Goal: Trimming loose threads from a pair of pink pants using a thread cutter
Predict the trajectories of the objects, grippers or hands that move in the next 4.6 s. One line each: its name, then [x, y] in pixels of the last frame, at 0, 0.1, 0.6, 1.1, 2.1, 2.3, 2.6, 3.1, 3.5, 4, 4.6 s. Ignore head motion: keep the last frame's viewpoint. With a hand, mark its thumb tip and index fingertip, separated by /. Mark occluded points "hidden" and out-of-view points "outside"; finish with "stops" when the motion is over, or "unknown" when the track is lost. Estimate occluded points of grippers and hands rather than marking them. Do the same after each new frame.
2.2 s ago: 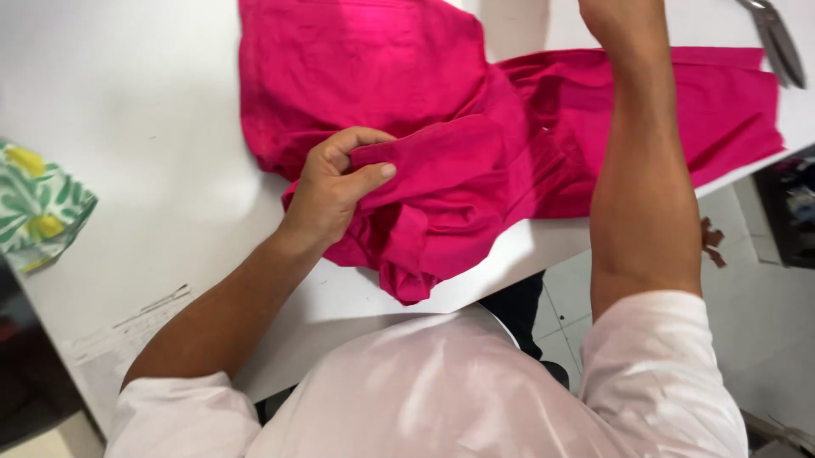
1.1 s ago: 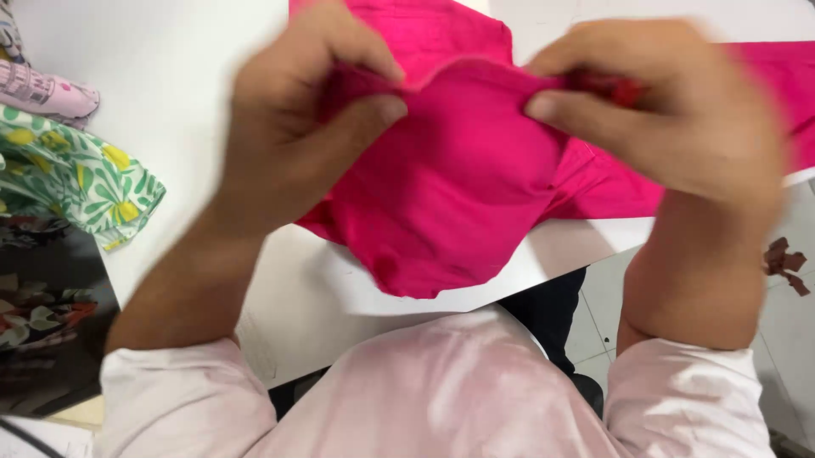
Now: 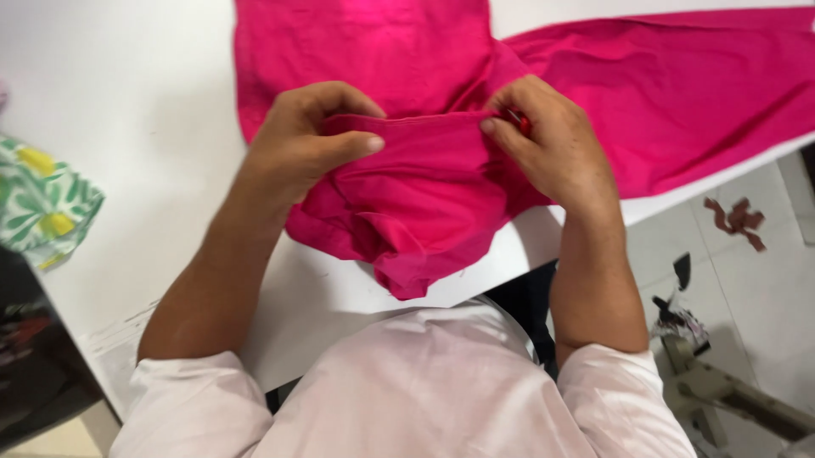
pink pants: [458, 127] [471, 124] [441, 111] [421, 90] [430, 94] stops
red thread cutter: [520, 121] [531, 116] [461, 143] [404, 139] stops
left hand: [386, 144]/[383, 126] [389, 146]/[379, 126] [383, 128]/[377, 108] [376, 127]/[374, 111] [380, 132]/[381, 121] [381, 133]/[382, 122] [381, 133]/[382, 123] [383, 134]/[384, 124] [383, 134]/[385, 125] [381, 134]/[384, 127] [386, 137]/[388, 131]
right hand: [491, 123]/[494, 118] [499, 115]/[509, 102] [424, 140]/[444, 130] [397, 145]/[390, 127] [390, 159]/[386, 136] [392, 159]/[386, 136] [392, 159]/[386, 137] [395, 158]/[388, 135] [393, 158]/[387, 136] [391, 159]/[386, 137] [390, 156]/[387, 125]

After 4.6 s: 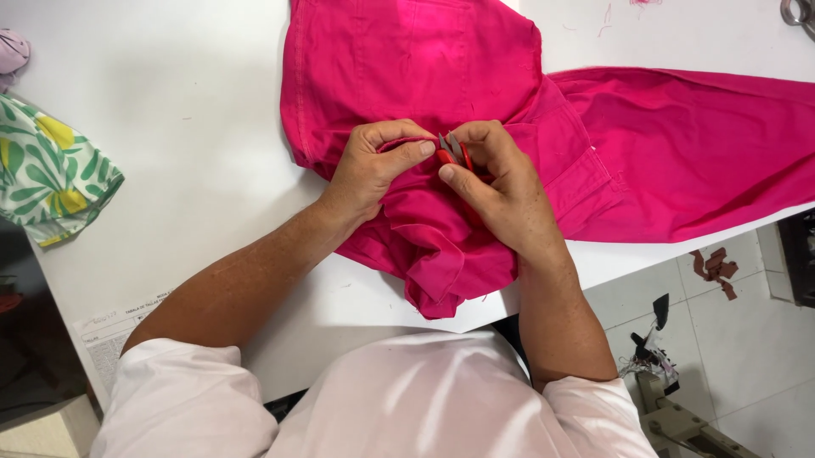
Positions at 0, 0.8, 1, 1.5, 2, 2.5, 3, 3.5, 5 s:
right hand: [440, 169]/[443, 139] [455, 165]/[454, 120] [453, 158]/[449, 122] [443, 176]/[441, 155] [445, 175]/[440, 157] [447, 174]/[442, 155] stops

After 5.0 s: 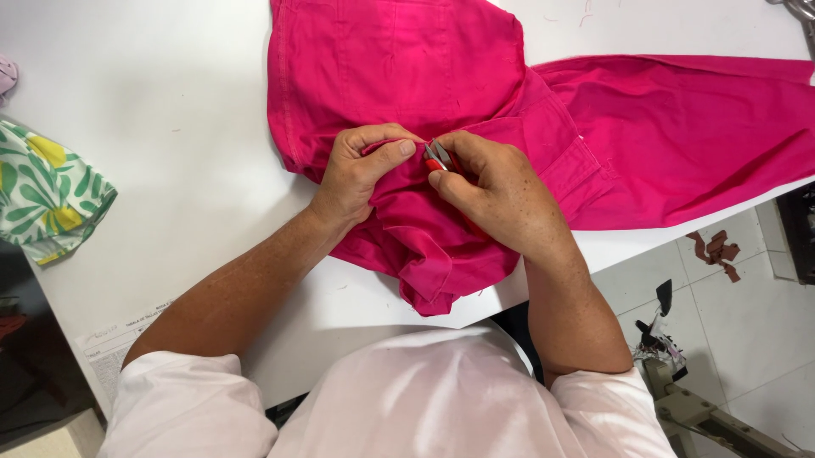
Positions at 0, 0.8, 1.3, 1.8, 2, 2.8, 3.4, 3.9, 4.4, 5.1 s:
red thread cutter: [438, 160] [438, 162] [437, 162] [436, 158] [453, 152] [441, 160] stops
right hand: [437, 176]/[426, 157] [438, 180]/[428, 158] [436, 180]/[428, 160] [435, 178]/[429, 154] [443, 162]/[437, 142] [438, 177]/[431, 158] stops

